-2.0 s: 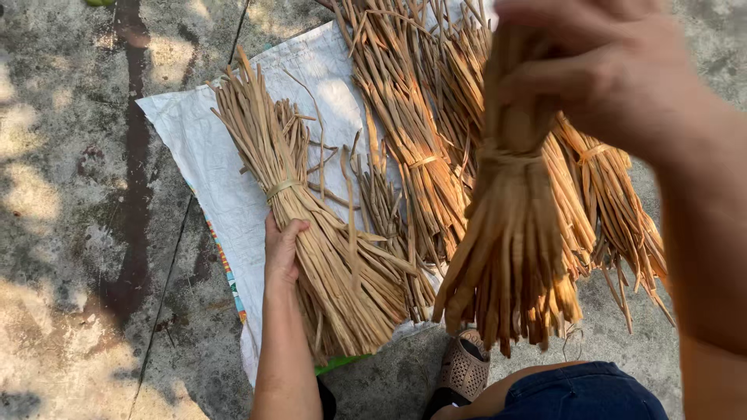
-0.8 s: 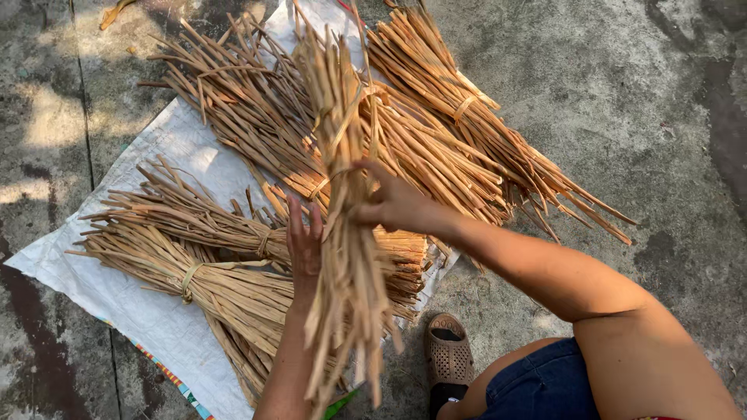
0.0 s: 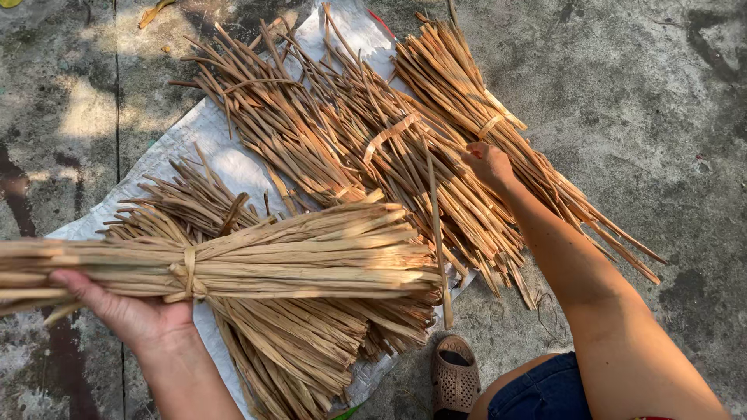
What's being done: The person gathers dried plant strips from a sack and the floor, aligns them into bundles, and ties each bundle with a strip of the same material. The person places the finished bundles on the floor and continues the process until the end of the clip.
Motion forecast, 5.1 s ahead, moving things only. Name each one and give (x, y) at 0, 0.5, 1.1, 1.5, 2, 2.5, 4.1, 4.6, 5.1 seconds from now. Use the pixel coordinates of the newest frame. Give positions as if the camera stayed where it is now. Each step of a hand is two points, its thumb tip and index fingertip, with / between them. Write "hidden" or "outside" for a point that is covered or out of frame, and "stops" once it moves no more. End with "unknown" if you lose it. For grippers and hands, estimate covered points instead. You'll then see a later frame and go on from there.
white woven sack: (216, 175) (216, 175) (216, 175) (216, 175) (216, 175) (202, 238) hidden hidden hidden
bundle of dried plant strips: (263, 321) (240, 299) (210, 330) (206, 330) (206, 330) (206, 330) hidden hidden hidden
bundle of dried plant strips: (222, 216) (222, 216) (272, 302) (234, 142) stops
bundle of dried plant strips: (222, 266) (323, 196) (260, 258) (248, 241) (248, 241) (248, 241) hidden hidden hidden
bundle of dried plant strips: (292, 146) (292, 146) (249, 186) (224, 184) (224, 184) (224, 184) hidden hidden hidden
bundle of dried plant strips: (414, 169) (411, 162) (371, 263) (349, 217) (349, 217) (349, 217) hidden hidden hidden
bundle of dried plant strips: (496, 134) (496, 134) (496, 134) (496, 134) (412, 141) (322, 156) hidden hidden hidden
left hand: (65, 279)/(93, 246) (214, 268)/(159, 275) (189, 331)/(213, 317) (170, 336)/(164, 344) outside (211, 353)/(213, 350) unknown
right hand: (454, 150)/(464, 141) (426, 150)/(454, 127) (338, 249)/(342, 236) (418, 154)/(436, 118) (432, 170)/(445, 132) (370, 184)/(381, 137) (340, 163)/(338, 169) (349, 156)/(344, 159) (369, 150)/(365, 149)

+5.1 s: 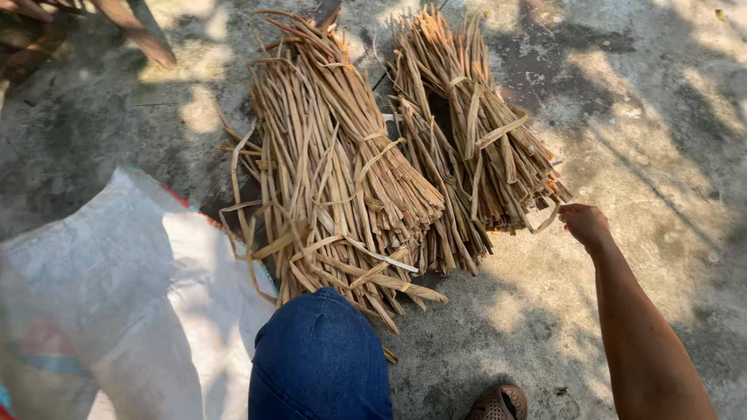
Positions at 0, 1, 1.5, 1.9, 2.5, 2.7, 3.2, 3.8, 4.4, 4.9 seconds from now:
bundle of dried plant strips: (479, 128) (479, 128) (488, 128) (448, 66) (475, 98) (530, 125) (550, 127) (564, 148) (545, 153) (534, 140)
dried plant tie strip: hidden hidden hidden (430, 39) (494, 94) (542, 138) (605, 152) (592, 170) (563, 182) (551, 188)
right hand: (559, 209)/(553, 206) (507, 213)/(555, 173) (531, 219)/(543, 208) (522, 198)/(543, 160) (731, 249)/(694, 265) (697, 151)/(680, 147) (607, 166)/(624, 146) (598, 180)/(616, 157) (578, 196)/(582, 197) (581, 232)/(577, 229)

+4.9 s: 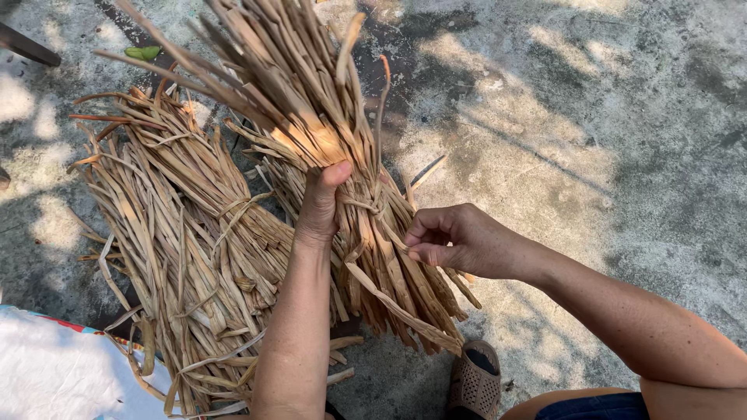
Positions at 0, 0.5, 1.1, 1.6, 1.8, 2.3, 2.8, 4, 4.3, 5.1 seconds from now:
bundle of dried plant strips: (350, 175) (363, 177) (368, 183) (364, 179) (371, 181) (360, 181) (358, 182) (318, 161) (331, 169) (356, 172)
dried plant tie strip: (379, 219) (388, 208) (386, 213) (398, 211) (405, 210) (397, 215) (397, 213) (381, 187) (401, 183) (408, 195)
left hand: (347, 168)/(364, 146) (373, 182)/(372, 152) (380, 190)/(387, 155) (393, 185)/(386, 167) (398, 187)/(391, 164) (391, 186)/(387, 165) (386, 187)/(383, 167) (354, 162)/(340, 144) (357, 170)/(353, 145) (391, 180)/(380, 154)
right hand: (416, 257)/(417, 251) (397, 231)/(407, 203) (402, 234)/(414, 223) (426, 223)/(424, 220) (430, 209)/(432, 208) (419, 232)/(428, 221) (414, 223)/(426, 229) (404, 244)/(422, 266) (442, 171)/(439, 184) (419, 214)/(429, 212)

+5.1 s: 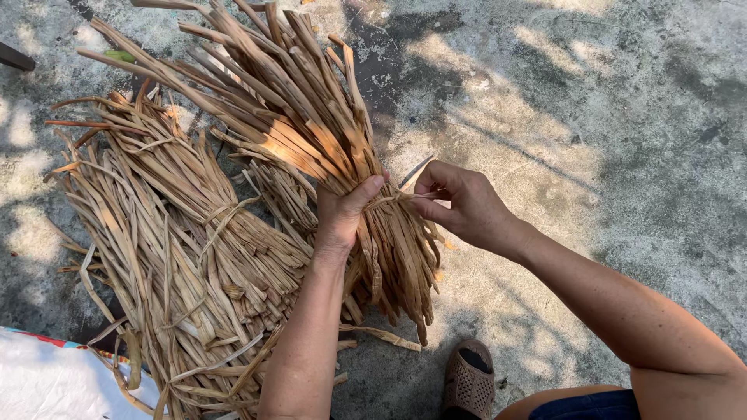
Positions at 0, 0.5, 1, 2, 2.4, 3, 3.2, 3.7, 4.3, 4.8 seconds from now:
bundle of dried plant strips: (344, 175) (330, 183) (337, 188) (363, 191) (314, 166) (409, 81) (463, 54) (455, 69) (464, 65) (463, 70)
dried plant tie strip: (397, 197) (384, 224) (385, 234) (423, 195) (533, 225) (561, 219) stops
left hand: (379, 182)/(367, 156) (371, 180)/(358, 161) (381, 190)/(372, 165) (366, 218)/(370, 175) (302, 169)/(317, 156) (330, 63)/(338, 60) (394, 42)/(400, 43) (402, 71)/(399, 88) (450, 106)/(436, 115) (442, 114)/(463, 65)
right hand: (408, 216)/(418, 213) (414, 230)/(417, 228) (398, 219)/(412, 207) (474, 184)/(483, 195) (535, 227)/(541, 225) (493, 220)/(504, 195) (484, 231)/(498, 202) (490, 257)/(511, 230) stops

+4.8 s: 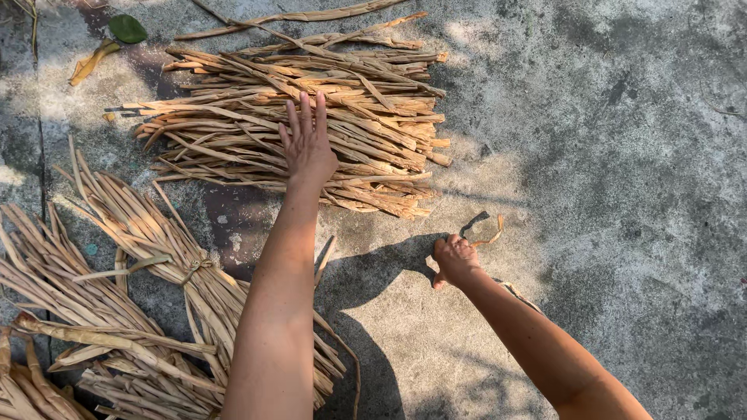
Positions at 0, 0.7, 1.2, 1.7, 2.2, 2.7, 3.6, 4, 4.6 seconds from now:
bundle of dried plant strips: (309, 128) (309, 139) (303, 147) (308, 194) stops
bundle of dried plant strips: (204, 280) (204, 280) (204, 280) (212, 281) (235, 272) (323, 265) (222, 387) (261, 384) (280, 379)
dried plant tie strip: (196, 270) (196, 270) (196, 270) (184, 265) (203, 262) (328, 280) outside outside outside
left hand: (319, 153)/(318, 92) (332, 152)/(331, 94) (341, 178)/(330, 140) (266, 319)/(202, 315) (253, 325)/(231, 322) (361, 379)/(355, 371) outside/(204, 363) outside/(238, 347) outside/(278, 348)
right hand: (434, 290)/(448, 248) (437, 292)/(452, 252) (435, 287)/(449, 242) (426, 267)/(437, 232) (351, 278)/(360, 246) (329, 283)/(332, 242) (315, 344)/(308, 333) outside outside

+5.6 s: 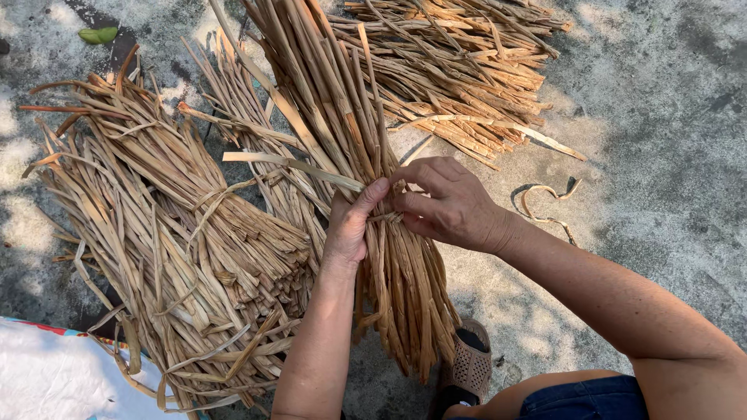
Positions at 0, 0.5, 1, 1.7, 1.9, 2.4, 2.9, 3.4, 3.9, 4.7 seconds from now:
bundle of dried plant strips: (368, 187) (356, 180) (354, 180) (336, 179) (325, 175) (356, 189) (353, 186) (300, 164) (376, 153) (388, 147)
dried plant tie strip: (389, 216) (397, 198) (386, 218) (403, 173) (388, 232) (417, 261) (421, 185) (578, 210) (585, 209) (589, 223)
left hand: (379, 187)/(377, 168) (382, 188)/(362, 161) (380, 189)/(370, 164) (366, 183)/(344, 158) (362, 182)/(342, 156) (395, 213)/(388, 182) (387, 205)/(385, 182) (300, 147)/(306, 126) (366, 142)/(357, 154) (415, 186)/(379, 195)
right hand: (405, 215)/(404, 203) (408, 211)/(409, 202) (410, 245)/(407, 244) (436, 178)/(429, 182) (425, 261)/(414, 257) (393, 231)/(406, 224) (440, 183)/(451, 185) (587, 215)/(590, 225) (611, 225)/(613, 231) (445, 182)/(448, 144)

